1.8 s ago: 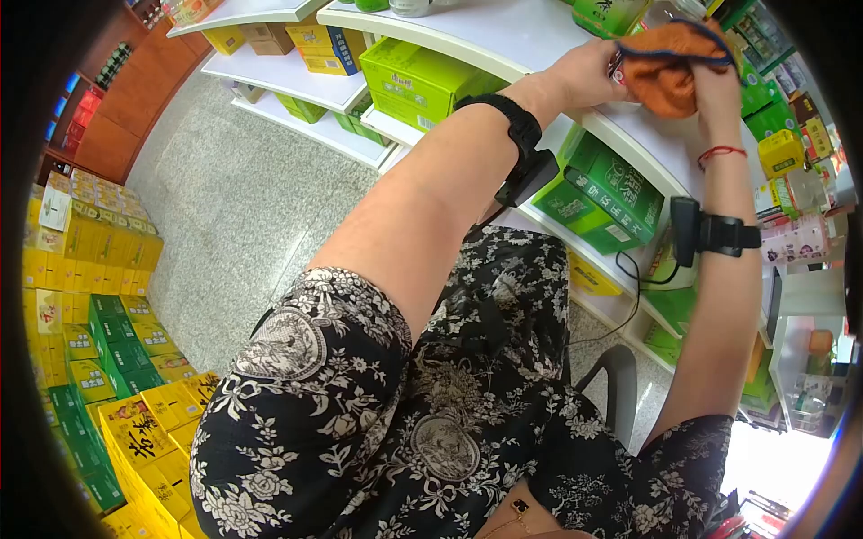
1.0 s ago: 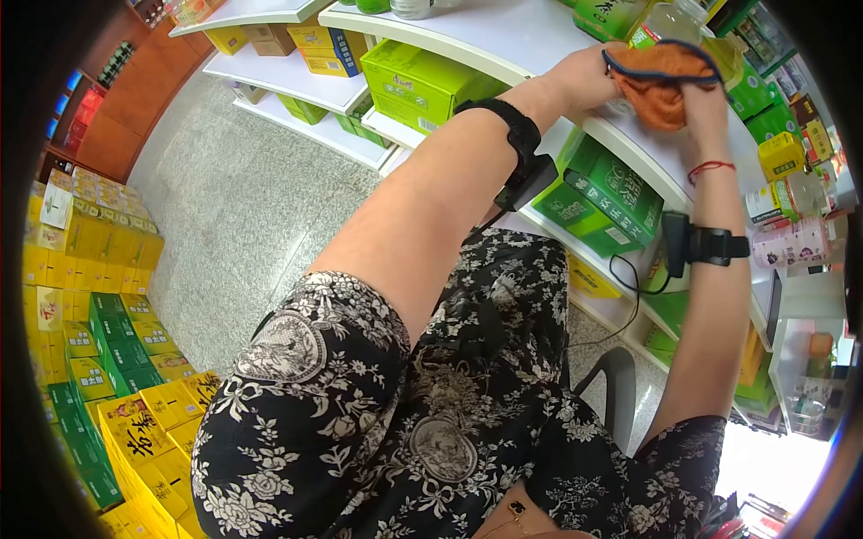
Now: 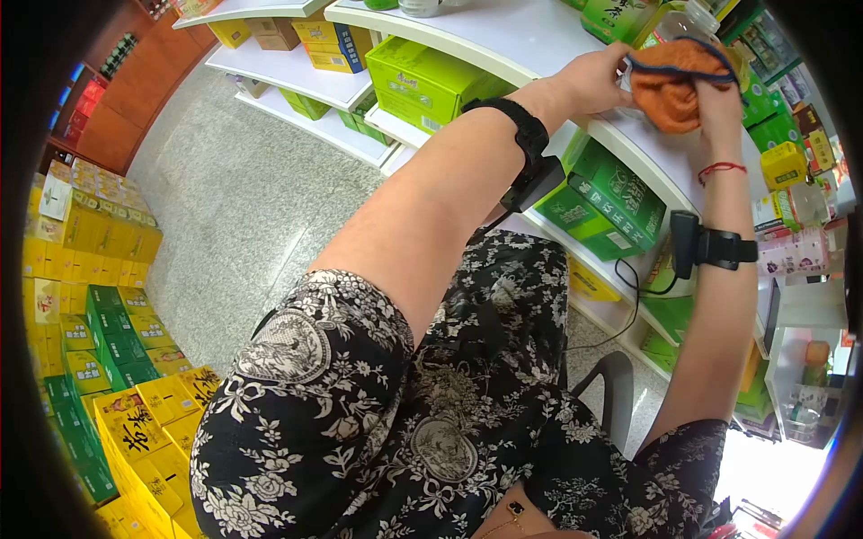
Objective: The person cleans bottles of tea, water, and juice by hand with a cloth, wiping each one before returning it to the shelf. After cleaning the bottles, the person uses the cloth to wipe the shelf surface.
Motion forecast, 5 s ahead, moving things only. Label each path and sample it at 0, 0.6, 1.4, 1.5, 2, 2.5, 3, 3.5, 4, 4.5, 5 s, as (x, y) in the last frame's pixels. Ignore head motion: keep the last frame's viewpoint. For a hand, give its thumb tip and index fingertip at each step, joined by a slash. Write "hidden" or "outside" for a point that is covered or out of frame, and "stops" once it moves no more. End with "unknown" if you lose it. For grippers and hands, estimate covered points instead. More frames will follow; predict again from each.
orange cloth with blue trim: (673, 84) (657, 110) (666, 96) (660, 113) (695, 59) (659, 112) (681, 74) (671, 92) (658, 109) (697, 59) (656, 116)
clear bottle with green and yellow label: (677, 34) (670, 56) (669, 50) (669, 58) (646, 80) (669, 59) (641, 82) (680, 44) (670, 57) (646, 80) (671, 57)
right hand: (690, 63)/(694, 56) (664, 97)/(668, 84) (682, 80)/(687, 71) (665, 98)/(670, 87) (715, 43)/(716, 38) (666, 99)/(669, 87) (698, 59)/(703, 54) (687, 73)/(689, 65) (670, 93)/(673, 82) (715, 48)/(717, 43) (661, 102)/(664, 90)

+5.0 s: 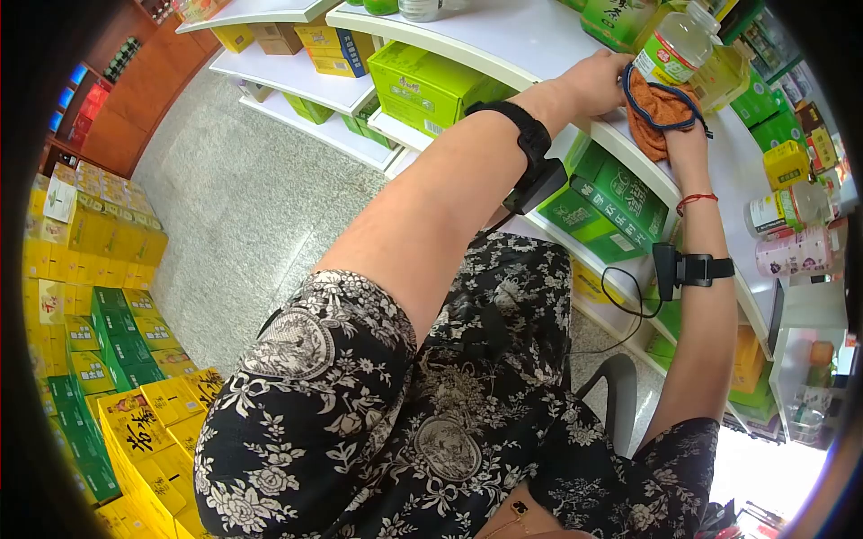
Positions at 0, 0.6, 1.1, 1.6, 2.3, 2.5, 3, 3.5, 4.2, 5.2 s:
orange cloth with blue trim: (657, 117) (678, 68) (670, 89) (657, 107) (664, 99) (663, 125) (681, 140) (678, 142) (707, 156) (673, 140)
clear bottle with green and yellow label: (670, 57) (637, 89) (677, 39) (668, 50) (670, 46) (665, 57) (654, 59) (683, 60) (784, 188) (773, 199)
left hand: (639, 101)/(633, 65) (646, 104)/(630, 65) (639, 104)/(627, 67) (639, 107)/(633, 63) (641, 106)/(627, 60) (638, 102)/(628, 60) (645, 106)/(634, 59) (710, 67)/(687, 33) (799, 205)/(790, 166) outside
right hand: (662, 103)/(665, 91) (701, 52)/(706, 48) (688, 67)/(689, 60) (668, 91)/(673, 81) (681, 84)/(683, 76) (666, 124)/(669, 114) (687, 152)/(695, 151) (681, 150)/(686, 149) (691, 157)/(687, 158) (682, 148)/(688, 146)

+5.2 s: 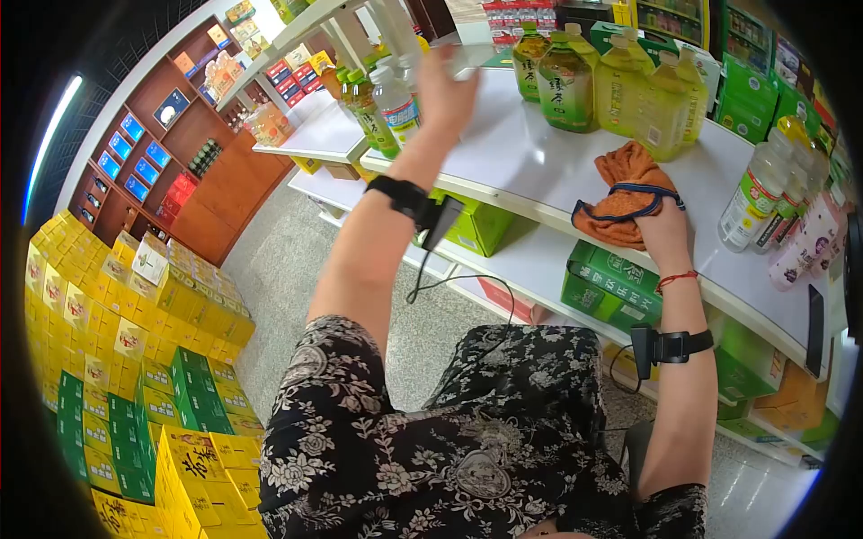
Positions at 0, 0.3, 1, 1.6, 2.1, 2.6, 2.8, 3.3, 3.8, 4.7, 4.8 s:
orange cloth with blue trim: (626, 198) (629, 197) (631, 197) (632, 196) (634, 196) (590, 143) (597, 177) (596, 140) (606, 181) (606, 173) (606, 152)
clear bottle with blue label: (398, 108) (396, 107) (458, 107) (585, 132) (583, 135) (582, 186) (592, 132) (589, 182) (595, 132) (595, 129) (582, 187)
left hand: (483, 72)/(453, 50) (419, 113)/(386, 104) (475, 127)/(445, 112) (600, 165)/(577, 130) (584, 166)/(577, 136) (578, 165)/(580, 141) (578, 165)/(581, 140) (573, 157)/(583, 146) (580, 159)/(584, 146) stops
right hand: (632, 203)/(647, 196) (637, 204)/(654, 197) (642, 203)/(654, 193) (643, 204)/(654, 192) (645, 194)/(651, 183) (599, 117)/(605, 106) (608, 166)/(620, 145) (601, 107)/(608, 102) (613, 164)/(623, 151) (613, 158)/(625, 144) (608, 124)/(623, 113)

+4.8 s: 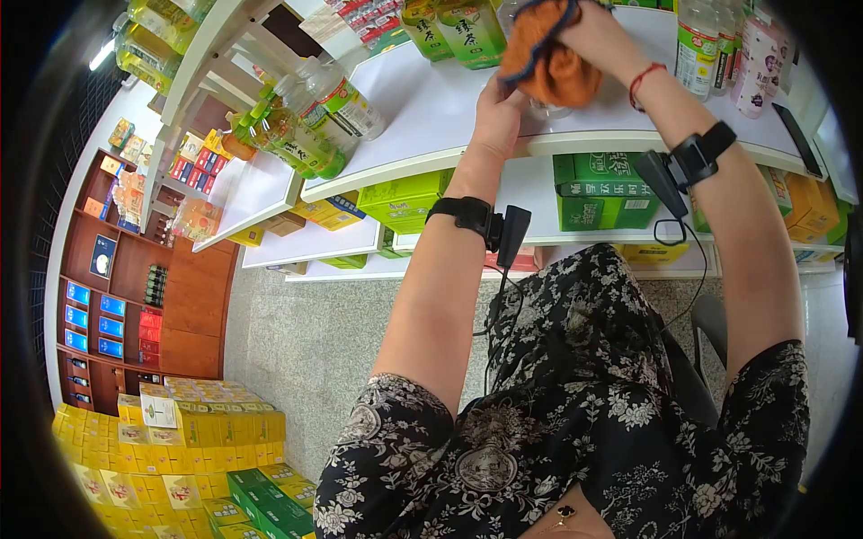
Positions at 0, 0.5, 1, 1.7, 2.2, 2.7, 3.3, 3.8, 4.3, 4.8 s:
orange cloth with blue trim: (550, 57) (551, 88) (541, 38) (550, 52) (563, 93) (533, 40) (551, 72) (548, 66) (544, 51) (548, 81)
clear bottle with blue label: (539, 102) (533, 43) (550, 86) (551, 98) (534, 46) (547, 87) (520, 35) (514, 36) (536, 96) (525, 40)
left hand: (533, 80)/(526, 68) (539, 88)/(530, 65) (545, 87)/(527, 71) (545, 91)/(529, 70) (536, 96)/(522, 66) (546, 92)/(519, 68) (542, 90)/(524, 68) (541, 90)/(520, 67) (542, 92)/(523, 67) (534, 87)/(518, 63)
right hand: (541, 28)/(547, 15) (561, 74)/(565, 62) outside (542, 18)/(543, 6) (563, 83)/(567, 68) outside (546, 42)/(544, 29) (547, 45)/(549, 31) (538, 22)/(538, 12) (553, 69)/(556, 52)

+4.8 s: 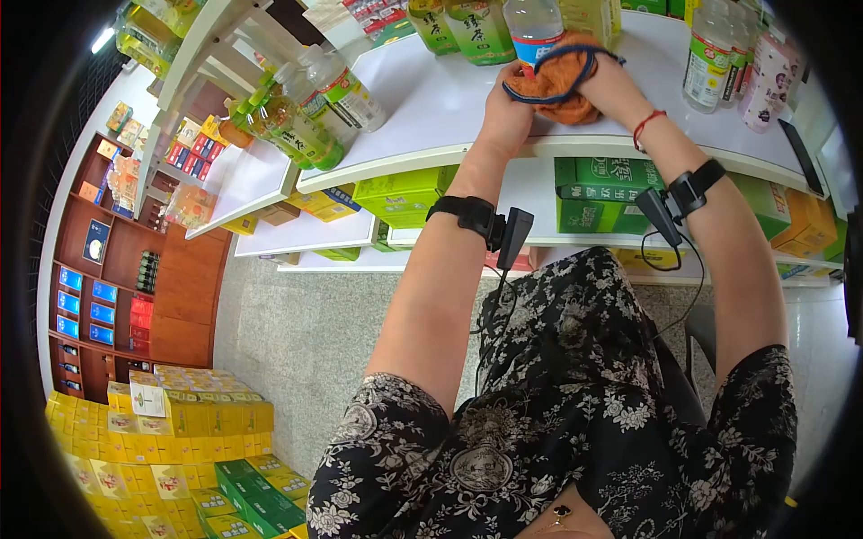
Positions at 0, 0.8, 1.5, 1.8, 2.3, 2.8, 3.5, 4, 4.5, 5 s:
orange cloth with blue trim: (556, 82) (558, 67) (542, 42) (563, 92) (543, 46) (578, 93) (580, 94) (604, 85) (605, 96) (600, 99)
clear bottle with blue label: (535, 39) (525, 35) (552, 93) (537, 44) (546, 94) (536, 48) (536, 37) (550, 8) (539, 6) (544, 20)
left hand: (541, 87)/(526, 62) (544, 91)/(531, 72) (549, 92)/(533, 69) (548, 96)/(524, 67) (552, 97)/(526, 69) (550, 97)/(522, 66) (560, 68)/(531, 54) (569, 41)/(538, 32) (567, 46)/(528, 35) (391, 119)/(362, 109)
right hand: (562, 70)/(565, 54) (557, 47)/(554, 38) (539, 6)/outside (565, 82)/(563, 67) (544, 22)/(544, 10) (588, 94)/(590, 81) (589, 93)/(593, 78) (608, 77)/(606, 62) (611, 89)/(611, 69) (603, 88)/(599, 72)

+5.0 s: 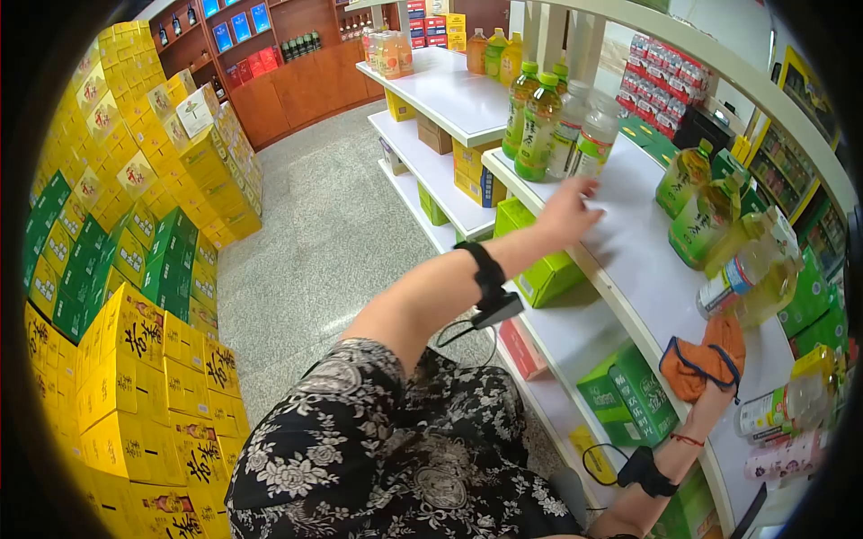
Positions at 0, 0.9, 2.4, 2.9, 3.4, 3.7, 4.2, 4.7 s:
orange cloth with blue trim: (703, 360) (635, 159) (617, 152) (591, 203) (602, 173) (586, 220) (614, 177) (594, 224)
clear bottle with green and yellow label: (593, 144) (593, 144) (575, 171) (591, 149) (569, 180) (590, 168) (569, 194) (600, 171)
left hand: (601, 216)/(595, 185) (545, 123)/(532, 93) (619, 113)/(601, 96) (618, 118)/(598, 109) (612, 120)/(589, 109) (616, 125)/(598, 110) (616, 130)/(605, 122) (628, 142)/(606, 117)
right hand: (712, 357)/(721, 345) (640, 146)/(643, 135) (615, 136)/(619, 126) (585, 188)/(590, 178) (597, 154)/(608, 139) (582, 201)/(585, 187) (613, 161)/(619, 147) (596, 202)/(599, 188)

